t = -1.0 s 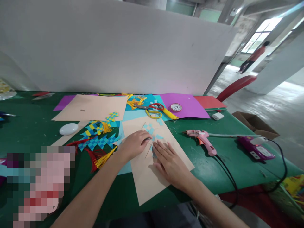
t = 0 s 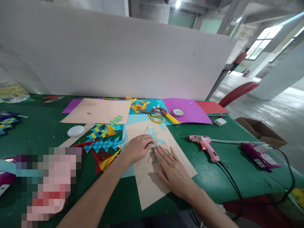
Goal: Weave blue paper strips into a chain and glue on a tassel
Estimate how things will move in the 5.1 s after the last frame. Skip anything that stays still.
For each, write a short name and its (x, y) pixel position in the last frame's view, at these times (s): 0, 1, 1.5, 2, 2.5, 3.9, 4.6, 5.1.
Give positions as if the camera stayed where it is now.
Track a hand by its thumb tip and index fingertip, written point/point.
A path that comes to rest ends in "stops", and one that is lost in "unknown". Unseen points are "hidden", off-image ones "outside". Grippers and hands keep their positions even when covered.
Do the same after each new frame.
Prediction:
left hand: (151, 144)/(155, 144) (149, 144)/(154, 144) (149, 144)/(154, 144) (149, 144)/(154, 144) (151, 144)/(154, 145) (138, 130)/(140, 125) (133, 130)/(135, 125) (130, 153)/(135, 139)
right hand: (157, 170)/(153, 152) (154, 173)/(151, 153) (153, 173)/(150, 153) (153, 173)/(150, 154) (152, 169)/(152, 150) (155, 173)/(153, 154) (173, 160)/(167, 146) (194, 170)/(191, 156)

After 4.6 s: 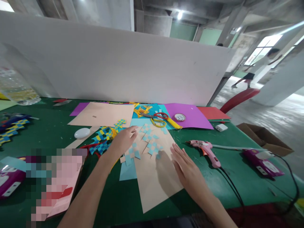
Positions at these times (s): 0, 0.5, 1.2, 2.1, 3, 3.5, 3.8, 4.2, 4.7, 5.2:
pink hot glue gun: (206, 148) (206, 148) (206, 148) (206, 148) (201, 143) (180, 144) (176, 146) stops
small blue and peach woven paper piece: (131, 152) (134, 151) (147, 142) (159, 169) (153, 181) stops
left hand: (137, 133)/(139, 128) (134, 155)/(138, 142) (146, 135)/(142, 131) (156, 163)/(152, 166) (151, 151)/(148, 151) (152, 151)/(152, 150) (152, 150)/(152, 149) stops
right hand: (175, 163)/(169, 149) (195, 174)/(192, 160) (200, 171)/(196, 161) (203, 158)/(207, 158) (199, 149)/(205, 148) (181, 153)/(186, 147) (178, 154)/(182, 148) (178, 154)/(181, 149) stops

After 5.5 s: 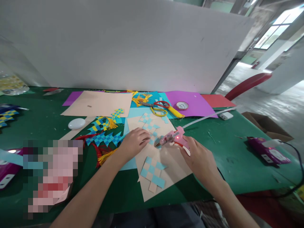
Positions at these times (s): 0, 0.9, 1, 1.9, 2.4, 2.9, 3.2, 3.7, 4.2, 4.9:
pink hot glue gun: (176, 137) (178, 136) (176, 136) (182, 137) (174, 137) (176, 136) (174, 137) (200, 134) (208, 138) (208, 138)
small blue and peach woven paper piece: (153, 172) (153, 172) (153, 172) (153, 172) (153, 172) (153, 172) (153, 172) (153, 172) (153, 172) (161, 174)
right hand: (180, 145)/(182, 139) (181, 145)/(183, 139) (181, 145)/(183, 139) (186, 145)/(188, 140) (180, 146)/(182, 139) (180, 145)/(182, 138) (179, 145)/(180, 139) (196, 143)/(205, 138) (180, 166)/(182, 149) (173, 186)/(161, 178)

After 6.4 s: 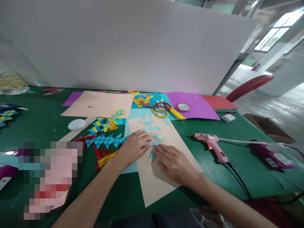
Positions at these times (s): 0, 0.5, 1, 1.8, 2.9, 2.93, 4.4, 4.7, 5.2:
small blue and peach woven paper piece: (155, 153) (154, 153) (154, 153) (154, 154) (154, 154) (154, 154) (156, 151) (158, 145) (159, 146)
left hand: (151, 143)/(153, 141) (151, 144)/(153, 141) (151, 144)/(153, 141) (151, 144)/(152, 141) (151, 146)/(154, 143) (151, 146)/(154, 143) (152, 148)/(154, 143) (152, 147)/(154, 145) (154, 148)/(155, 147)
right hand: (159, 163)/(153, 152) (158, 162)/(152, 152) (158, 164)/(153, 151) (158, 168)/(153, 154) (158, 170)/(152, 154) (157, 170)/(152, 154) (159, 157)/(157, 154) (164, 149)/(164, 154) (165, 148)/(165, 153)

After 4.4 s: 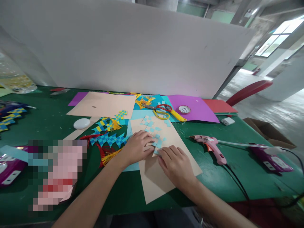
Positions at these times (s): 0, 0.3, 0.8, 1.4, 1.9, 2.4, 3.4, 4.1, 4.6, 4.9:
small blue and peach woven paper piece: (157, 151) (159, 145) (159, 146) (159, 146) (158, 147) (160, 154) (166, 155) (166, 155) (164, 151) (165, 152)
left hand: (153, 147)/(156, 143) (153, 147)/(155, 145) (156, 147)/(156, 147) (156, 148)/(156, 148) (155, 149)/(156, 150) (153, 150)/(157, 151) (161, 157)/(164, 148) (162, 159)/(163, 153) (160, 153)/(162, 141) (157, 147)/(160, 136)
right hand: (160, 156)/(159, 153) (165, 149)/(165, 153) (166, 148)/(166, 152) (166, 148)/(165, 152) (162, 152)/(161, 155) (164, 176)/(160, 162) (175, 178)/(166, 166) (181, 171)/(174, 163) (182, 143)/(168, 135) (200, 141)/(192, 135)

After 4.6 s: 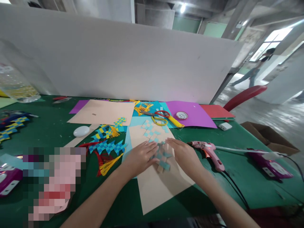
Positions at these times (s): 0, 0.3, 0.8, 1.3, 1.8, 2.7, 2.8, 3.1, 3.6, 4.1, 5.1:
small blue and peach woven paper piece: (162, 158) (163, 159) (160, 159) (157, 157) (157, 157) (164, 162) (164, 162) (164, 162) (162, 167) (156, 157) (152, 149)
left hand: (158, 160)/(160, 148) (155, 154)/(158, 143) (152, 152)/(154, 151) (152, 151)/(154, 152) (155, 155)/(159, 151) (162, 179)/(164, 158) (162, 174)/(164, 160) (163, 173)/(163, 159) (162, 169)/(160, 164) (155, 161)/(158, 154) (151, 153)/(152, 148)
right hand: (180, 150)/(166, 142) (196, 148)/(189, 141) (164, 168)/(160, 154) (155, 171)/(155, 155) (154, 172)/(155, 155) (168, 171)/(164, 161) (170, 168)/(164, 160) (170, 163)/(165, 160) (154, 148)/(150, 144) (154, 119)/(153, 119) (146, 106)/(147, 103)

